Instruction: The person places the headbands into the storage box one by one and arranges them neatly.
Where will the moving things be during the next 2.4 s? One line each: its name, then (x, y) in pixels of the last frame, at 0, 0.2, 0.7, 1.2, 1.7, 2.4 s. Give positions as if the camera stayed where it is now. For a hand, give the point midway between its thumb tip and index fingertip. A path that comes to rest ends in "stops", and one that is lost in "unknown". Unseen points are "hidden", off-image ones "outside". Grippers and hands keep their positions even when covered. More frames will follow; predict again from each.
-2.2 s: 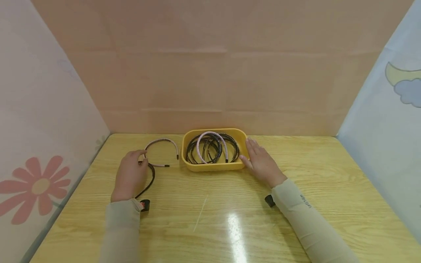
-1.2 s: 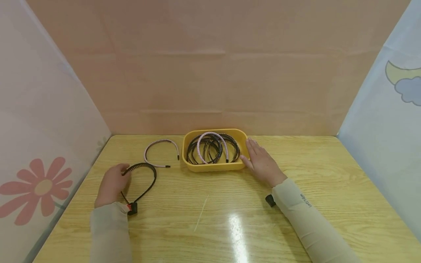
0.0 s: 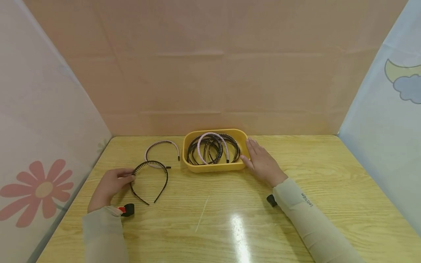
black toothed headband: (149, 179) (152, 175) (160, 164) (167, 154) (177, 146) (195, 143)
left hand: (134, 176) (136, 173) (144, 165) (150, 158) (160, 151) (181, 150)

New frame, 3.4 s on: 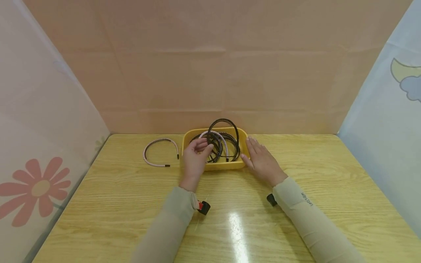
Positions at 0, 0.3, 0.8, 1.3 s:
black toothed headband: (223, 137) (227, 139) (228, 144) (228, 145)

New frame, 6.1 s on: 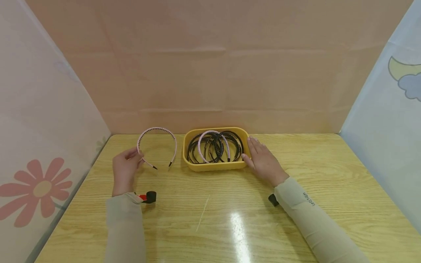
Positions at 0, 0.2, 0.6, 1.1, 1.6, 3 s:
pink headband with black teeth: (157, 146) (159, 142) (164, 134) (175, 128) (191, 128) (217, 140)
left hand: (141, 151) (142, 147) (148, 140) (159, 136) (176, 138) (203, 147)

